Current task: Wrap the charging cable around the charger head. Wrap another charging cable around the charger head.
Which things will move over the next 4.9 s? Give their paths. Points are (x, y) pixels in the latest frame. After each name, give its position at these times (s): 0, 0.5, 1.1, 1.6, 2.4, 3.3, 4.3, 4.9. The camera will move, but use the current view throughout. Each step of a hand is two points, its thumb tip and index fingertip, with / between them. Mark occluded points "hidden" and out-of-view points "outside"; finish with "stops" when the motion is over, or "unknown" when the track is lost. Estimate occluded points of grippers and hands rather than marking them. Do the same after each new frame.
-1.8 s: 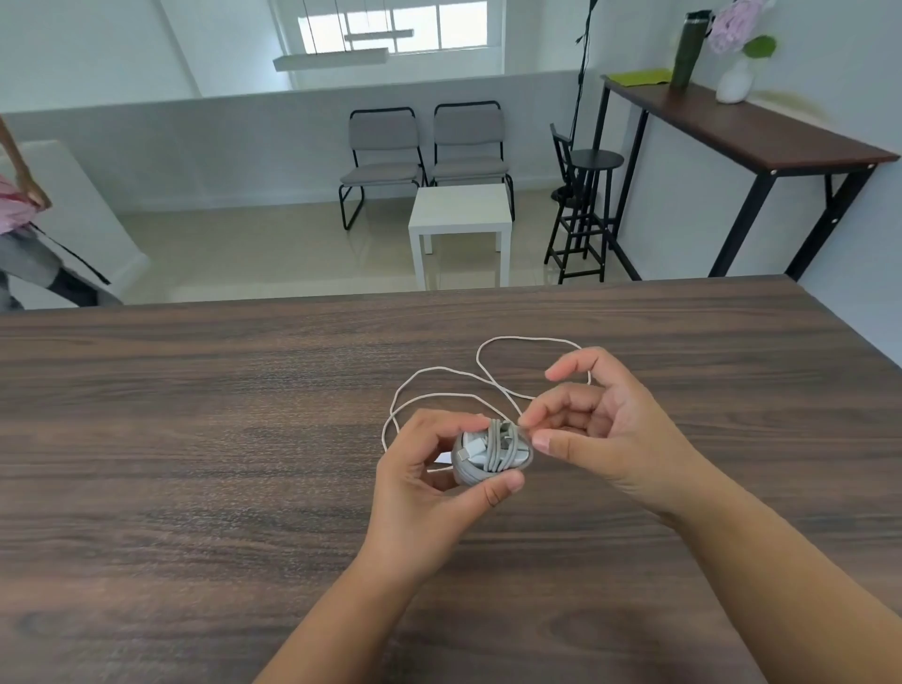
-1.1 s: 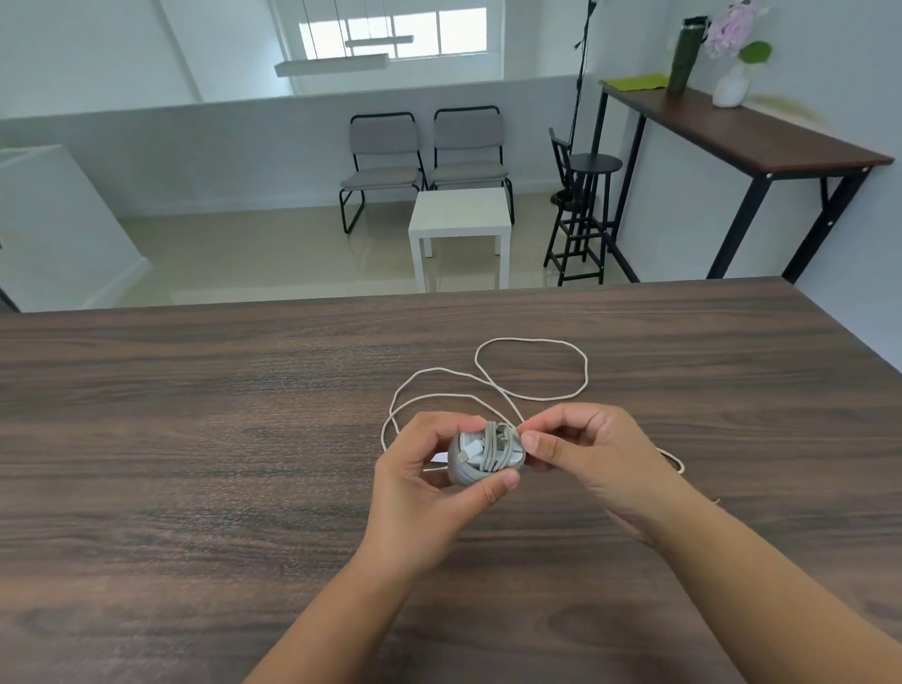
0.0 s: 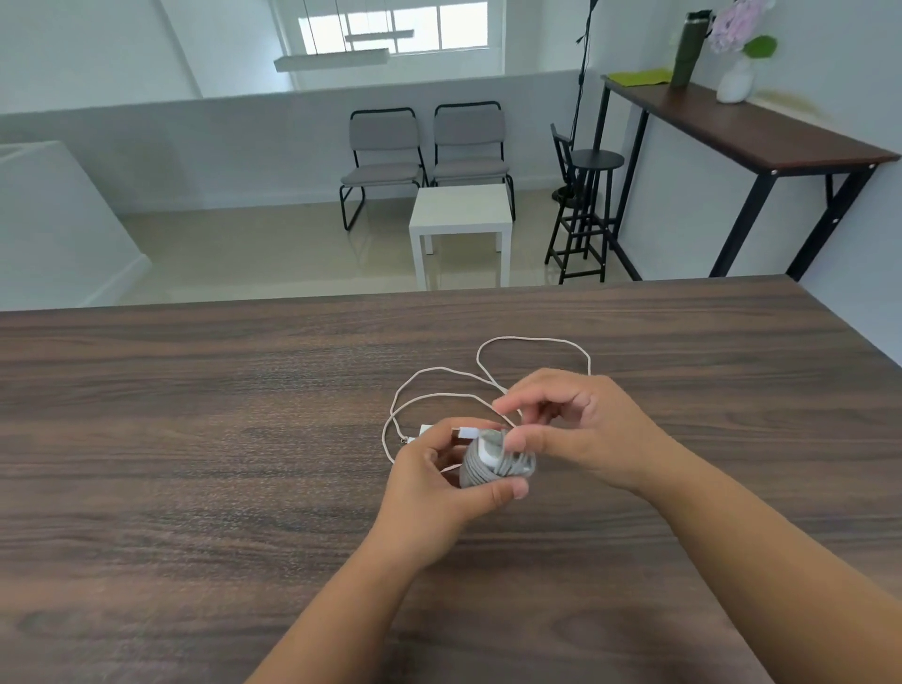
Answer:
white charger with grey coiled cable: (496, 461) (455, 494) (440, 527) (446, 522) stops
white charger with long white cable: (430, 432) (430, 432) (430, 432) (434, 445) (466, 331) (477, 335) (636, 413) (653, 387)
left hand: (523, 492)/(499, 437) (466, 499)/(439, 457) (439, 504)/(431, 485) (435, 469)/(447, 411) (476, 332)/(479, 327) (488, 319)/(469, 320) (624, 416)/(629, 360) (643, 399)/(635, 346)
right hand: (504, 445)/(494, 413) (505, 479)/(488, 459) (541, 472)/(527, 462) (535, 463)/(520, 451) (496, 410)/(489, 400) (583, 377)/(574, 385) (674, 397)/(682, 401) (663, 375)/(651, 363)

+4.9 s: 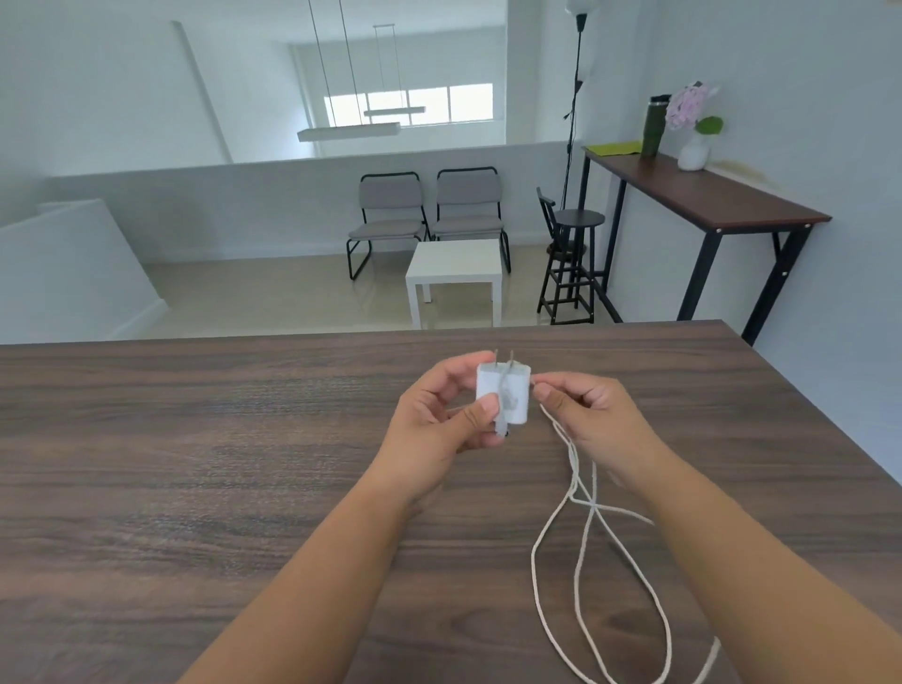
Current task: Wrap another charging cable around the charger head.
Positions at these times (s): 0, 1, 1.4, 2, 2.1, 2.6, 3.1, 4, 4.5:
white charger with long white cable: (503, 392) (505, 411) (511, 427) (504, 390) (497, 378) (473, 370) (494, 399) (513, 442) (508, 416)
left hand: (498, 403)/(495, 361) (502, 422)/(513, 379) (501, 436)/(515, 393) (498, 397)/(498, 360) (493, 385)/(490, 356) (470, 377)/(459, 358) (496, 413)/(492, 372) (502, 444)/(520, 405) (499, 423)/(507, 387)
right hand: (535, 390)/(520, 379) (530, 403)/(531, 405) (537, 405)/(537, 402) (526, 371)/(507, 367) (522, 384)/(504, 374) (512, 414)/(506, 422) (523, 410)/(528, 414) (534, 400)/(520, 401) (523, 403)/(500, 397)

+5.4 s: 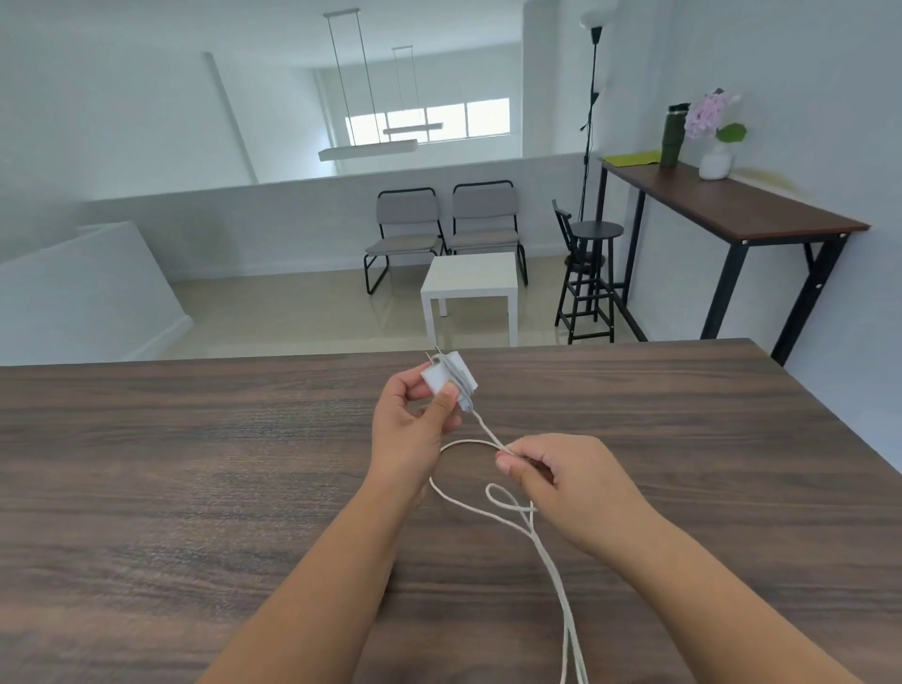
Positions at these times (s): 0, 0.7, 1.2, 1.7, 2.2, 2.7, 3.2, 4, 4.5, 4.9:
white charger with long white cable: (450, 379) (456, 387) (487, 318) (493, 288) (523, 347) (537, 403) (536, 389) (543, 442) (544, 451) (544, 435)
left hand: (448, 386)/(439, 369) (467, 398)/(443, 384) (499, 327)/(473, 314) (502, 296)/(484, 280) (526, 360)/(531, 322) (522, 406)/(539, 367) (520, 389)/(544, 363) (530, 441)/(546, 403) (540, 445)/(552, 409) (542, 434)/(550, 399)
right hand: (501, 455)/(507, 487) (526, 473)/(516, 470) (518, 381)/(517, 349) (521, 348)/(509, 363) (554, 322)/(552, 324) (547, 360)/(531, 361) (560, 386)/(539, 349) (573, 391)/(583, 358) (601, 349)/(625, 339) (566, 365)/(569, 366)

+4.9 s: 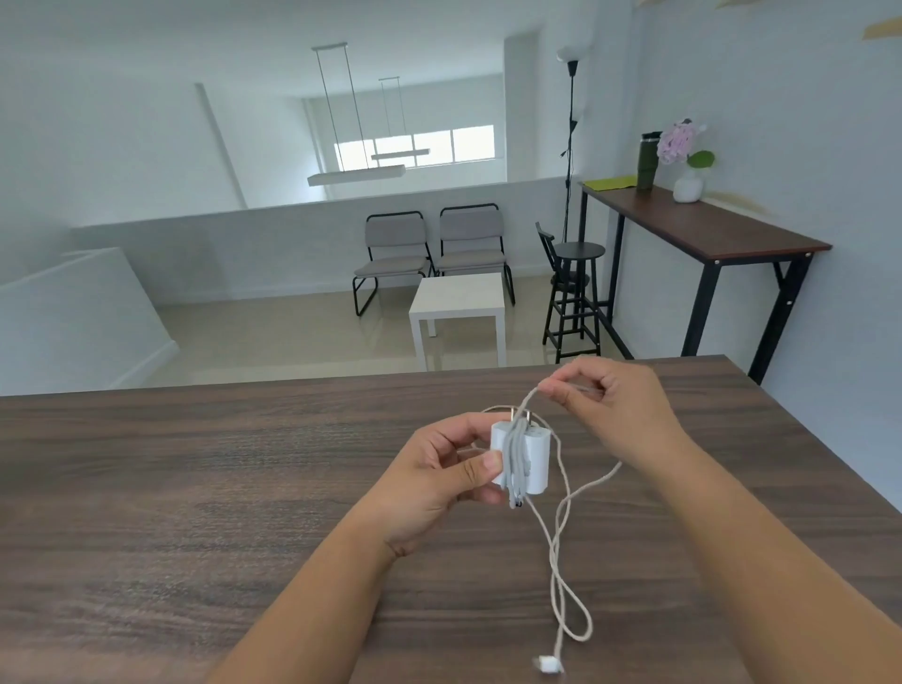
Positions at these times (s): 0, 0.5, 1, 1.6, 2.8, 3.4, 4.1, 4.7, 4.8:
white charger with long white cable: (520, 457) (512, 440) (449, 393) (464, 418) (487, 453) (474, 413) (488, 434) (495, 437) (498, 451)
left hand: (515, 456)/(524, 421) (499, 448)/(506, 407) (443, 402)/(441, 386) (463, 427)/(448, 397) (480, 456)/(496, 421) (451, 397)/(474, 406) (478, 428)/(490, 417) (504, 456)/(486, 419) (503, 471)/(489, 434)
right hand: (541, 387)/(544, 388) (523, 409)/(536, 426) (501, 467)/(478, 458) (488, 453)/(489, 468) (505, 426)/(499, 424) (497, 411)/(492, 408) (496, 468)/(503, 464) (521, 474)/(529, 477) (538, 479)/(546, 481)

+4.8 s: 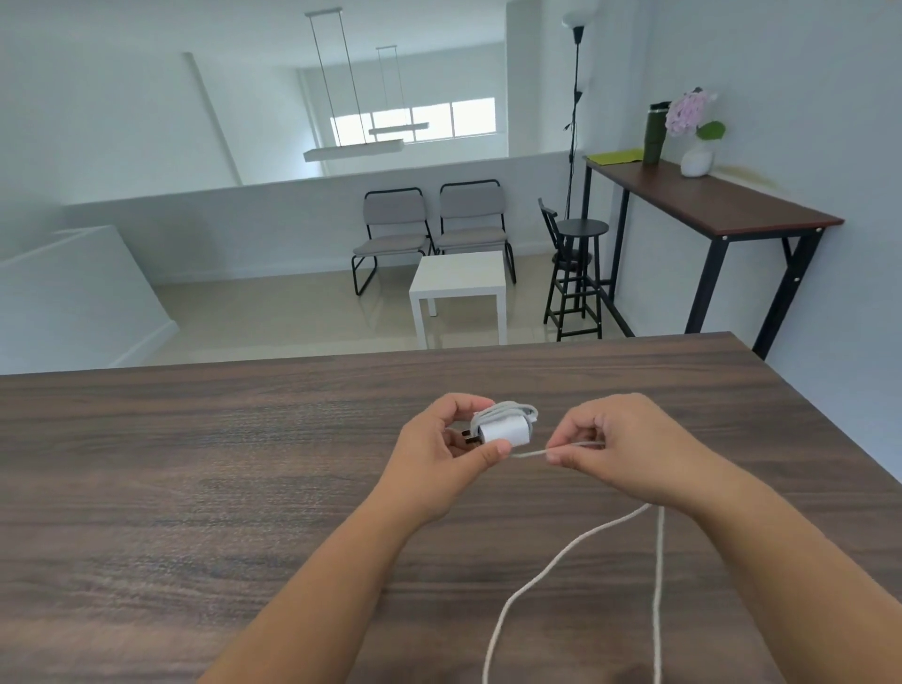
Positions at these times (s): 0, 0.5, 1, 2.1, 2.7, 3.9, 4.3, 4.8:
white charger with long white cable: (503, 426) (535, 455) (499, 394) (529, 483) (540, 478) (479, 441) (488, 419) (514, 448)
left hand: (508, 446)/(494, 409) (529, 473)/(535, 423) (501, 415)/(488, 377) (520, 495)/(542, 457) (527, 492)/(539, 434) (479, 443)/(490, 404) (490, 425)/(498, 386) (514, 451)/(524, 410)
right hand: (544, 454)/(552, 456) (544, 417)/(540, 408) (515, 437)/(494, 426) (558, 462)/(543, 453) (539, 450)/(520, 439) (581, 438)/(579, 477) (522, 439)/(507, 398) (549, 398)/(530, 408)

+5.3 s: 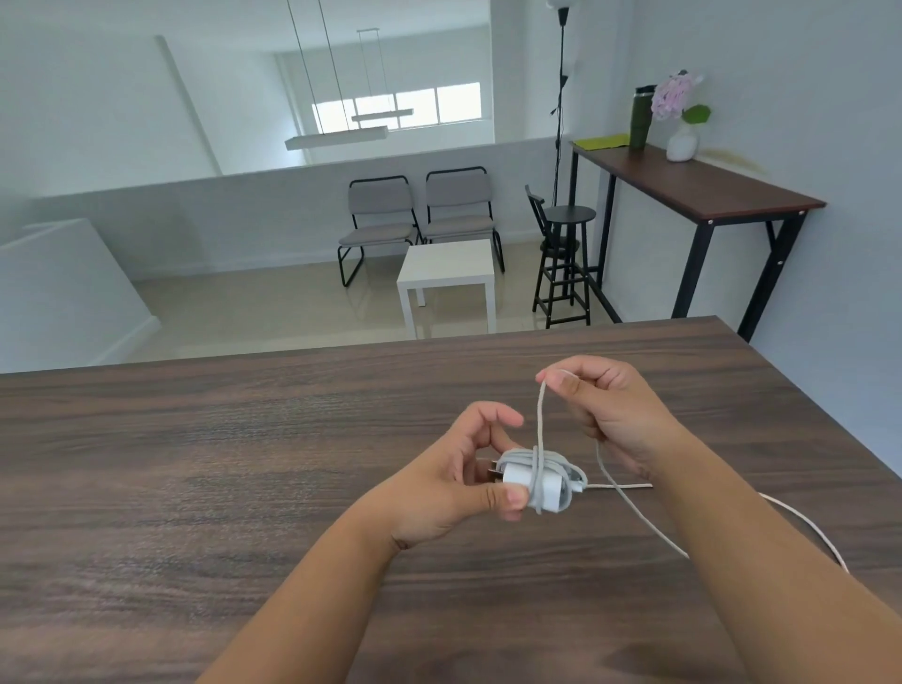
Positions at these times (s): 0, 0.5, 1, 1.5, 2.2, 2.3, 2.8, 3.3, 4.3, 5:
white charger with long white cable: (538, 479) (517, 446) (503, 426) (502, 450) (526, 458) (524, 450) (483, 410) (514, 459) (496, 418) (526, 472)
left hand: (529, 491)/(529, 426) (510, 467)/(499, 420) (514, 446)/(497, 398) (504, 468)/(507, 421) (514, 480)/(512, 422) (513, 474)/(509, 417) (490, 436)/(466, 389) (513, 480)/(509, 422) (501, 442)/(480, 392) (517, 491)/(520, 435)
right hand: (548, 375)/(537, 381) (502, 463)/(493, 460) (516, 455)/(512, 462) (529, 441)/(539, 453) (528, 418)/(543, 452) (527, 423)/(526, 453) (506, 454)/(499, 472) (516, 431)/(538, 437) (499, 466)/(504, 497) (514, 425)/(534, 438)

